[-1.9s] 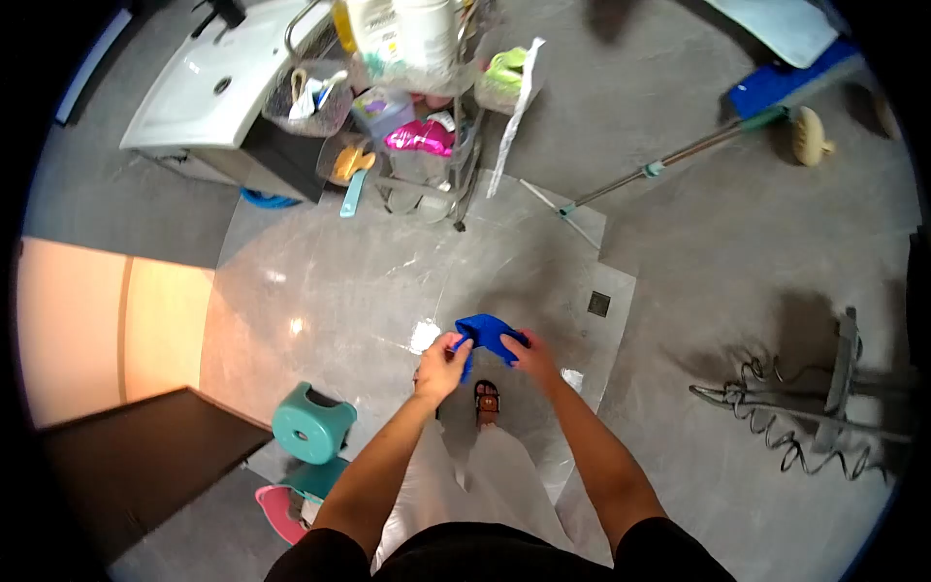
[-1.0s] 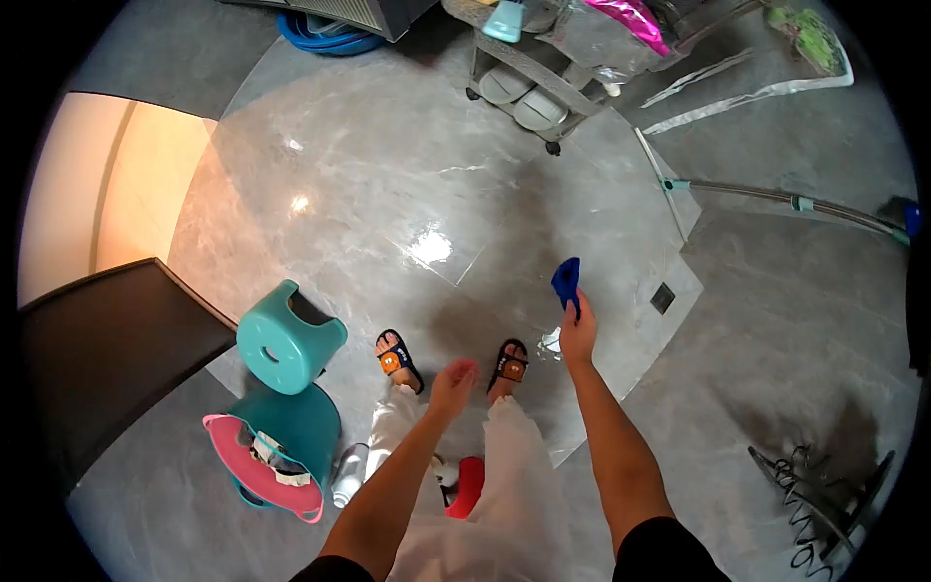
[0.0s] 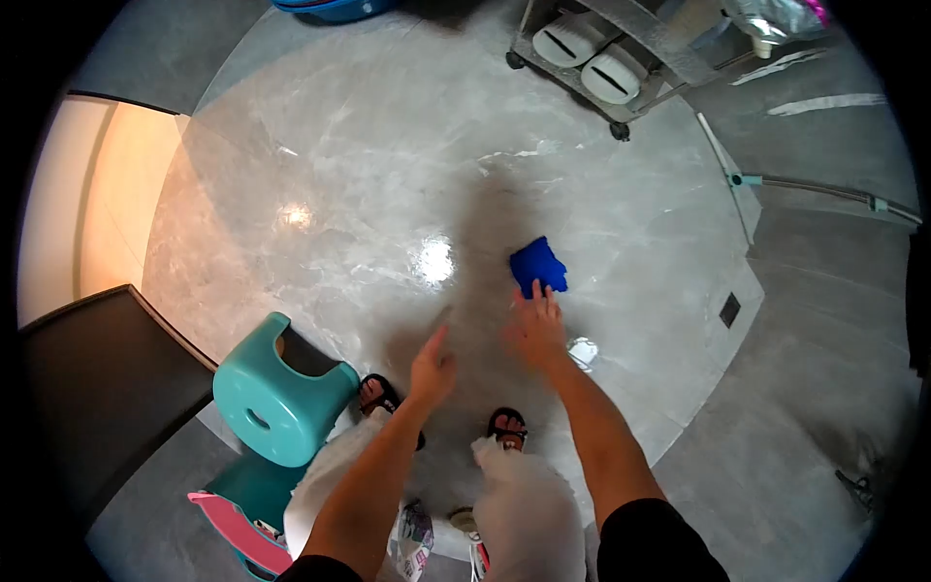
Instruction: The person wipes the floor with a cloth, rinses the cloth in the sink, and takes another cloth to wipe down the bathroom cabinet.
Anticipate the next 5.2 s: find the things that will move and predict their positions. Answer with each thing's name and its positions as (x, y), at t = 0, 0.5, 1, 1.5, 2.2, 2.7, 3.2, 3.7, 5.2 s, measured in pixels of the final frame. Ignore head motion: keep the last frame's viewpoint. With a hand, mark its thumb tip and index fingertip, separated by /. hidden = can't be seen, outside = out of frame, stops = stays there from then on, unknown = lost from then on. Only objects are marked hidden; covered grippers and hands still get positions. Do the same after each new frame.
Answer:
blue cloth: (538, 266) (462, 200) (477, 167) (455, 161) (317, 178) (341, 200) (237, 251) (243, 228) (459, 101)
left hand: (448, 357)/(442, 327) (394, 334)/(387, 308) (383, 334)/(376, 306) (351, 322)/(342, 303) (328, 314)/(312, 296) (320, 319)/(303, 308) (296, 309)/(279, 301) (301, 310)/(284, 305) (320, 193)/(315, 177)
right hand: (510, 328)/(518, 291) (450, 235)/(452, 202) (450, 184)/(466, 158) (436, 180)/(444, 151) (307, 205)/(308, 176) (327, 232)/(337, 198) (259, 273)/(240, 266) (257, 253)/(243, 242) (434, 124)/(457, 95)

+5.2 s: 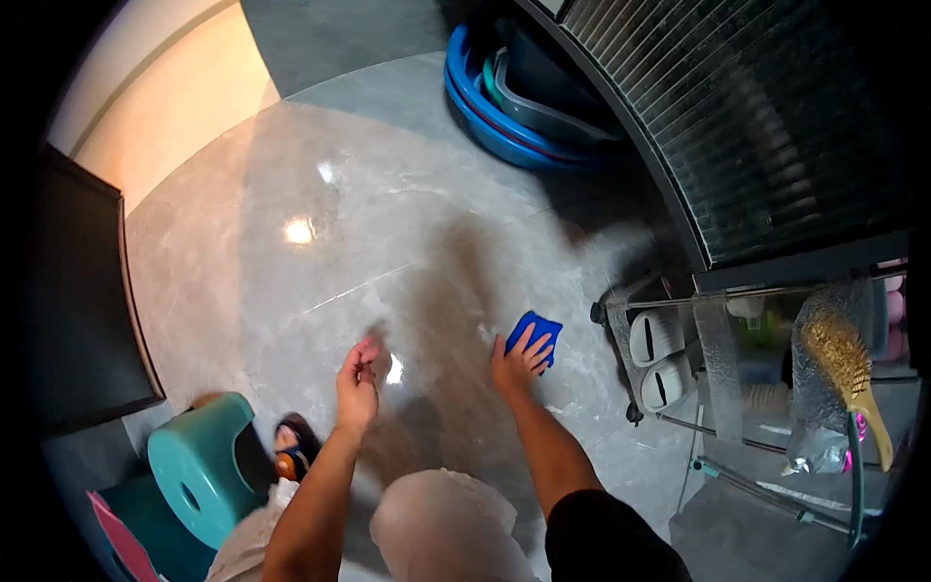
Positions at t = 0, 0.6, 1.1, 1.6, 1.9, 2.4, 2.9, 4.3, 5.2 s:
blue cloth: (535, 336) (557, 264) (499, 231) (428, 199) (305, 262) (315, 288) (276, 290) (531, 265) (574, 315)
left hand: (366, 365)/(369, 341) (403, 335)/(414, 310) (337, 345)/(340, 318) (313, 331)/(313, 304) (298, 333)/(296, 307) (297, 339)/(294, 316) (282, 359)/(277, 337) (381, 346)/(384, 320) (455, 358)/(466, 336)
right hand: (500, 342)/(536, 327) (528, 257)/(558, 256) (471, 231)/(501, 219) (417, 221)/(435, 196) (319, 299)/(301, 273) (333, 329)/(311, 304) (295, 325)/(275, 302) (502, 286)/(527, 259) (541, 334)/(567, 311)

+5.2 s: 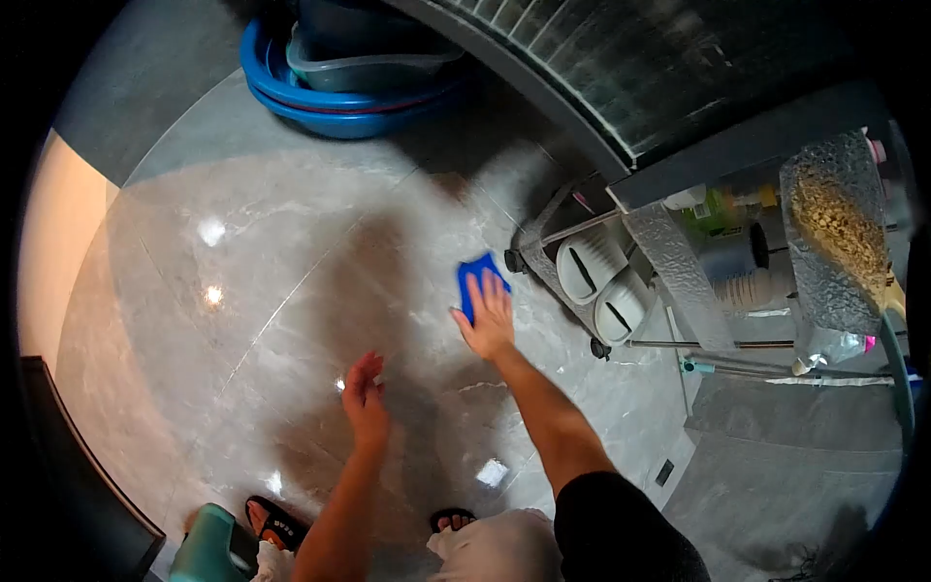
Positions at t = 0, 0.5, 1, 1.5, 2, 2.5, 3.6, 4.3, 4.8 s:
blue cloth: (480, 281) (473, 338) (492, 399) (492, 399) (492, 399) (492, 399) (407, 241) (524, 221) (529, 195)
wheeled toiletry cart with clear shelves: (735, 262) (735, 262) (735, 262) (793, 188) (795, 203) (806, 246) (750, 232) stops
left hand: (370, 384)/(371, 356) (400, 377)/(404, 349) (587, 292)/(601, 236) (655, 252)/(657, 180) (635, 279)/(655, 203) (639, 271)/(670, 206) (372, 285)/(384, 240) (370, 267)/(394, 215) (387, 229)/(417, 188)
right hand: (455, 313)/(475, 276) (443, 376)/(460, 335) (689, 368)/(704, 362) (739, 336)/(745, 330) (737, 349)/(737, 345) (736, 377)/(737, 372) (392, 291)/(394, 262) (486, 240)/(507, 220) (496, 214)/(519, 198)

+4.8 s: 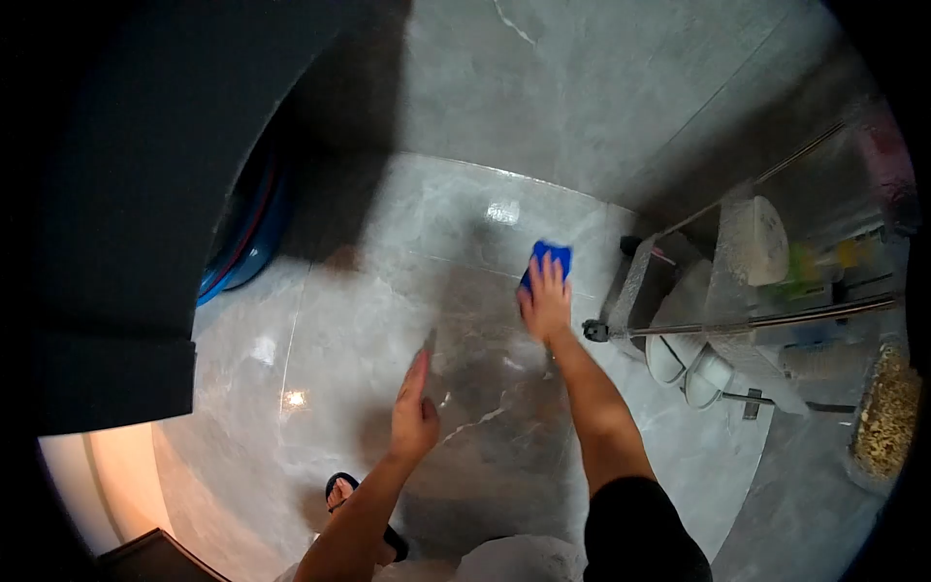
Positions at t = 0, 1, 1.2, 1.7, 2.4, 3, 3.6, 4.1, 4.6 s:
blue cloth: (548, 263) (486, 293) (375, 356) (454, 416) (566, 344) (567, 333) (584, 374) (612, 412) (618, 447)
left hand: (421, 405)/(425, 352) (385, 446)/(379, 403) (384, 457)/(375, 415) (411, 468)/(405, 428) (449, 446)/(459, 407) (471, 441)/(486, 403) (485, 455)/(504, 418) (516, 472)/(540, 438) (562, 495)/(593, 469)
right hand: (519, 291)/(536, 259) (471, 333)/(475, 293) (389, 405)/(371, 372) (462, 465)/(447, 431) (536, 381)/(546, 349) (521, 354)/(554, 323) (558, 410)/(576, 376) (582, 445)/(603, 414) (579, 481)/(601, 450)

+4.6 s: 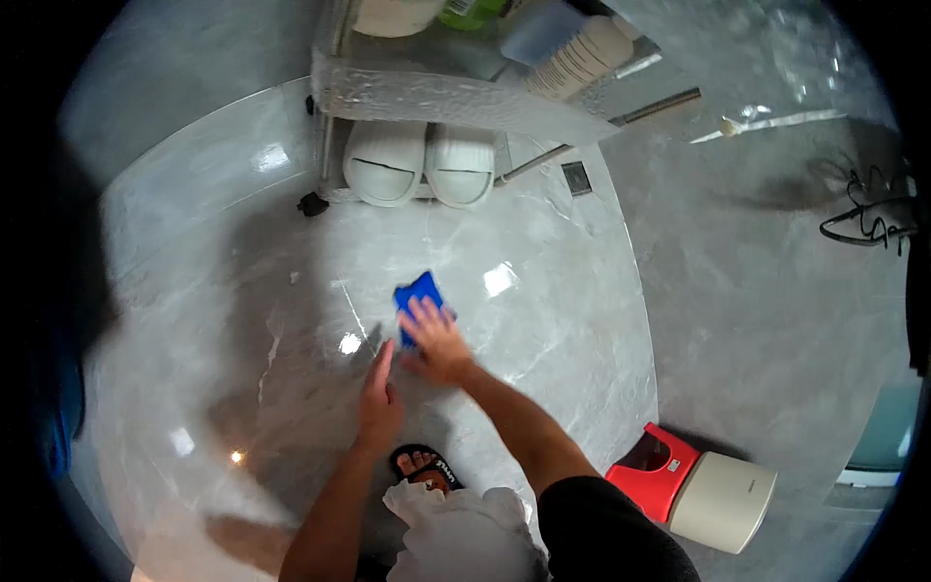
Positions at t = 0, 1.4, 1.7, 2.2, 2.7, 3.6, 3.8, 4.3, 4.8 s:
blue cloth: (419, 300) (535, 385) (432, 343) (471, 365) (513, 359) (446, 382) (435, 405) (392, 363) (346, 67)
left hand: (384, 388)/(390, 342) (429, 397)/(451, 359) (409, 403)/(423, 361) (423, 415)/(441, 375) (441, 406)/(450, 369) (441, 358)/(449, 354) (449, 393)/(454, 379) (415, 367)/(405, 370) (370, 69)/(346, 3)
right hand: (409, 359)/(405, 314) (500, 391)/(530, 373) (415, 395)/(422, 355) (457, 407)/(467, 371) (499, 385)/(502, 357) (465, 401)/(464, 366) (463, 404)/(435, 370) (430, 371)/(419, 332) (627, 137)/(661, 129)

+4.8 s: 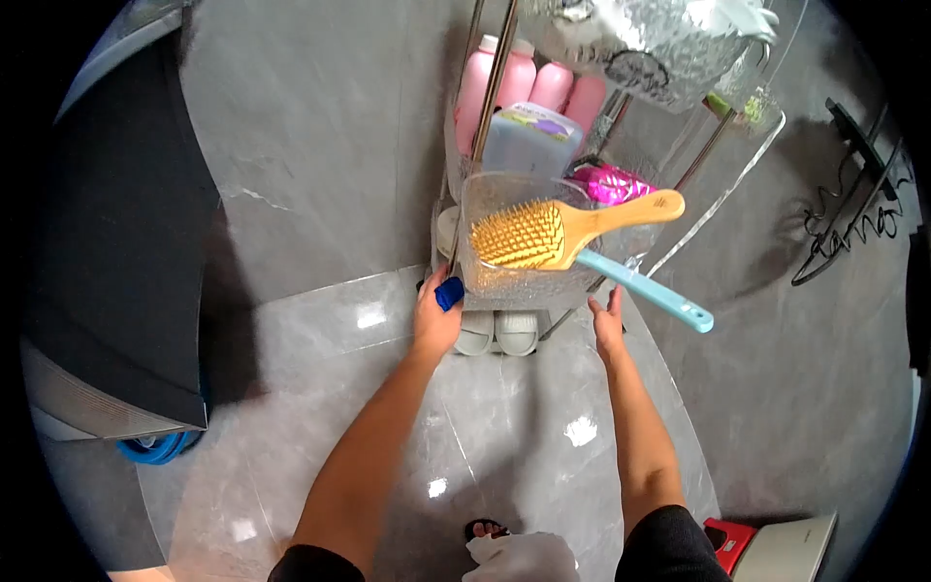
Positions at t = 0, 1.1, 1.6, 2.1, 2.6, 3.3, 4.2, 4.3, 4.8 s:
blue cloth: (449, 294) (433, 372) (838, 447) (877, 279) (892, 191) hidden hidden hidden hidden
left hand: (459, 295)/(445, 265) (451, 382)/(437, 365) (854, 461)/(847, 454) (869, 281)/(864, 264) (902, 236)/(877, 196) unknown
right hand: (588, 298)/(617, 282) (487, 399)/(462, 340) (845, 424)/(839, 331) (887, 278)/(882, 281) unknown

